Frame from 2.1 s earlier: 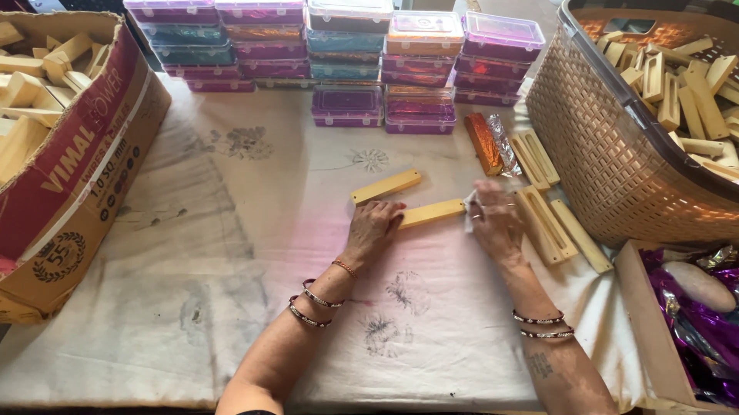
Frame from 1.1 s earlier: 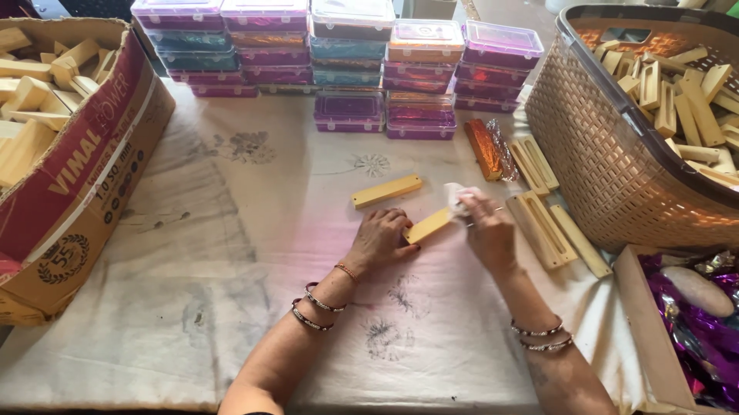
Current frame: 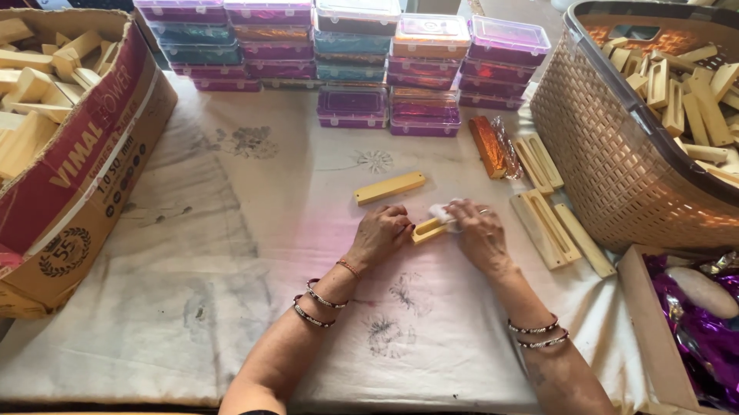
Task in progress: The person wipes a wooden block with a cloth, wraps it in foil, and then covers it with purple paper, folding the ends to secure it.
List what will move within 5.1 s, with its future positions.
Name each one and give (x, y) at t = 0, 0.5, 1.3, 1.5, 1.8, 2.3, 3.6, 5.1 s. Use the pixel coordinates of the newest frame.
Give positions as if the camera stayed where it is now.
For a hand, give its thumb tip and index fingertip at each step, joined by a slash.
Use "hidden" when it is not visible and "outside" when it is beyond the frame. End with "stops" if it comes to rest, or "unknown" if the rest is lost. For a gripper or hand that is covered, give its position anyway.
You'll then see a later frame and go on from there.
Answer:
grooved wooden block half: (389, 188) (389, 188) (389, 188) (389, 188) (389, 188) (393, 190) (437, 224) (432, 216)
white wiping cloth: (446, 214) (423, 226) (491, 210) (493, 204) (511, 209) stops
left hand: (411, 229)/(407, 228) (422, 247)/(413, 221) (413, 233)/(404, 215) (412, 232)/(404, 213) (414, 236)/(410, 216) (375, 208)/(366, 187) (419, 239)/(417, 221) (413, 235)/(424, 206)
right hand: (449, 225)/(447, 207) (442, 224)/(431, 213) (501, 217)/(496, 200) (494, 214)/(495, 190) (463, 225)/(456, 203) (460, 230)/(452, 211) (459, 229)/(458, 210) (447, 233)/(442, 204)

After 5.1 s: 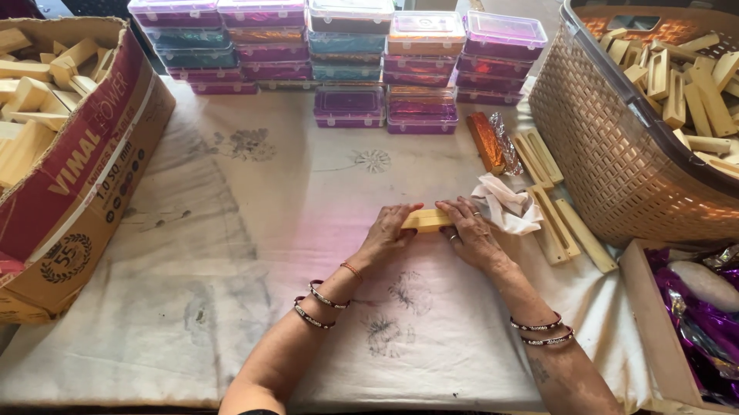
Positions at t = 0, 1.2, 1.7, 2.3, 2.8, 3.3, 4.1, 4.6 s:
smooth oval stone: (706, 285) (706, 285) (706, 285) (706, 285) (706, 285) (706, 285) (691, 277) (688, 275)
left hand: (410, 234)/(420, 205) (414, 227)/(412, 203) (412, 227)/(412, 203) (411, 225)/(411, 202) (411, 221)/(411, 200) (408, 218)/(405, 199) (441, 218)/(439, 199) (678, 275)/(680, 271)
right hand: (444, 231)/(438, 202) (494, 208)/(488, 192) (490, 207)/(487, 195) (482, 196)/(493, 179) (475, 204)/(482, 184) (561, 236)/(557, 227) (709, 267)/(697, 262) (699, 274)/(700, 263)

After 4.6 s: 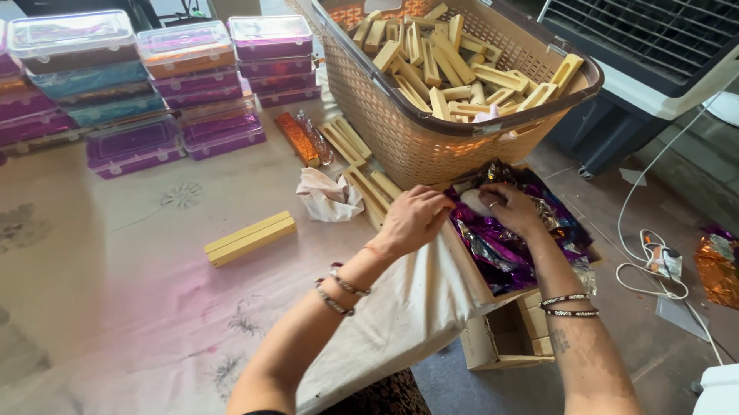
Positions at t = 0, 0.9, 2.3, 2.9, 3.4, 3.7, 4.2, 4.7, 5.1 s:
grooved wooden block half: (252, 243) (252, 243) (252, 243) (252, 243) (252, 243) (252, 243) (252, 243) (252, 243) (234, 256)
grooved wooden block half: (248, 233) (248, 233) (248, 233) (248, 233) (248, 233) (248, 233) (248, 233) (248, 233) (231, 247)
purple and silver foil sheet: hidden hidden (477, 199) (429, 192) (279, 222) (172, 243) (163, 244) (161, 240) (172, 240)
smooth oval stone: (477, 202) (483, 197) (491, 202) (478, 202) (471, 205) (446, 218) stops
left hand: (449, 212)/(450, 207) (477, 224)/(484, 222) (477, 202)/(471, 191) (416, 188)/(419, 185) (271, 232)/(266, 224) (164, 249)/(157, 247) (168, 255)/(158, 249) (180, 258)/(169, 254) (187, 257)/(175, 252)
right hand: (482, 198)/(483, 189) (486, 207)/(483, 187) (480, 231)/(477, 180) (482, 229)/(474, 185) (471, 220)/(472, 184) (478, 188)/(482, 179) (496, 174)/(496, 173) (319, 201)/(315, 193) (241, 262)/(222, 241)

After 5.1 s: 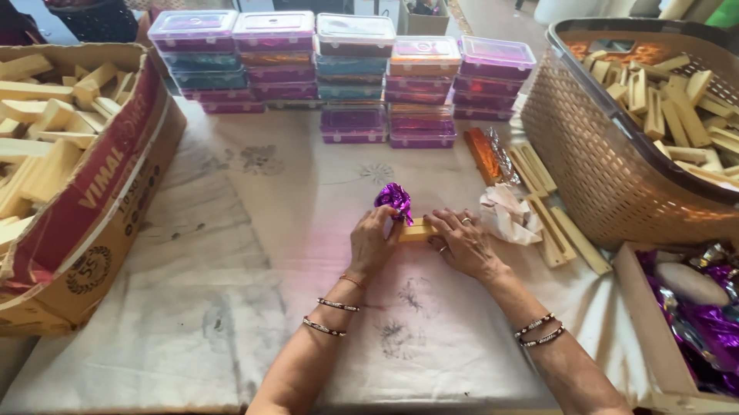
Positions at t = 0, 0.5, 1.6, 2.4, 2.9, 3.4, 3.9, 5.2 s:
grooved wooden block half: (417, 234) (470, 208) (484, 213) stops
grooved wooden block half: (418, 226) (474, 201) (487, 207) stops
purple and silver foil sheet: (394, 202) (409, 206) (428, 221) (438, 220) (437, 215) (434, 223) (429, 213) (400, 223)
left hand: (399, 220)/(393, 212) (410, 228)/(408, 219) (391, 209)/(395, 202) (415, 242)/(413, 222) (409, 242)/(406, 213) (408, 233)/(413, 222) (394, 219)/(393, 216) (372, 216)/(358, 191)
right hand: (434, 242)/(428, 217) (474, 222)/(484, 202) (465, 229)/(459, 212) (463, 217)/(457, 214) (464, 218)/(465, 204) (439, 238)/(441, 210) (448, 243)/(441, 228) (444, 252)/(437, 243)

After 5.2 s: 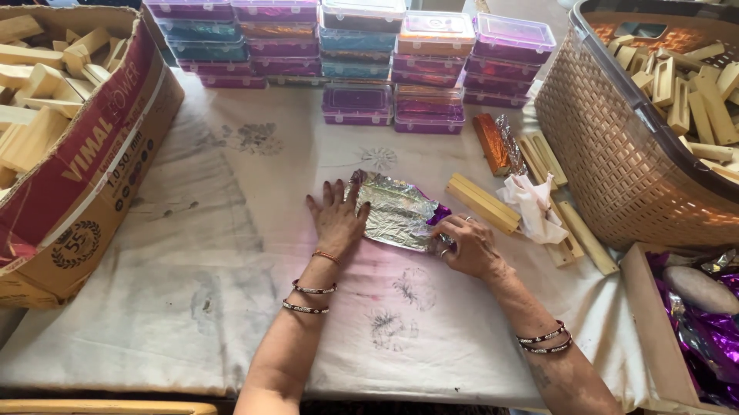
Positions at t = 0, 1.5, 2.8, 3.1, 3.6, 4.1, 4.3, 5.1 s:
purple and silver foil sheet: (398, 212) (388, 183) (406, 202) (408, 198) (412, 198) (414, 195) (415, 195) (414, 208)
left hand: (369, 205)/(356, 178) (407, 231)/(406, 219) (382, 218)/(375, 183) (461, 274)/(477, 241) (436, 206)/(439, 183) (418, 171)/(410, 149) (406, 166)/(393, 147) (417, 235)/(416, 211)
right hand: (442, 245)/(436, 235) (442, 222)/(443, 210) (420, 260)/(428, 218) (430, 256)/(428, 220) (423, 255)/(429, 213) stops

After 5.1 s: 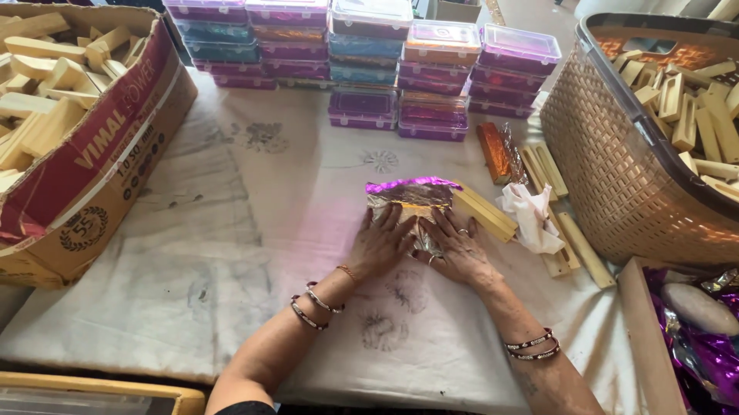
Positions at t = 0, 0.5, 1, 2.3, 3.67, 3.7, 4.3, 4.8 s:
grooved wooden block half: (483, 216) (483, 216) (483, 216) (428, 209) (422, 230) (422, 230) hidden hidden
grooved wooden block half: (487, 209) (487, 209) (487, 209) (430, 201) (422, 222) (422, 222) hidden hidden
purple and silver foil sheet: (411, 211) (405, 198) (406, 196) (407, 199) (403, 188) (403, 188) (408, 192) (402, 196)
left hand: (412, 238)/(413, 214) (405, 252)/(407, 219) (405, 252)/(419, 226) (409, 252)/(392, 185) (406, 239)/(407, 229) (406, 238)/(407, 229) (404, 225)/(405, 221) (398, 221)/(400, 219)
right hand: (416, 258)/(424, 219) (419, 253)/(421, 221) (417, 258)/(423, 220) (448, 220)/(450, 197) (436, 234)/(432, 214) (436, 234)/(433, 214) (442, 228)/(438, 218) (453, 219)/(448, 215)

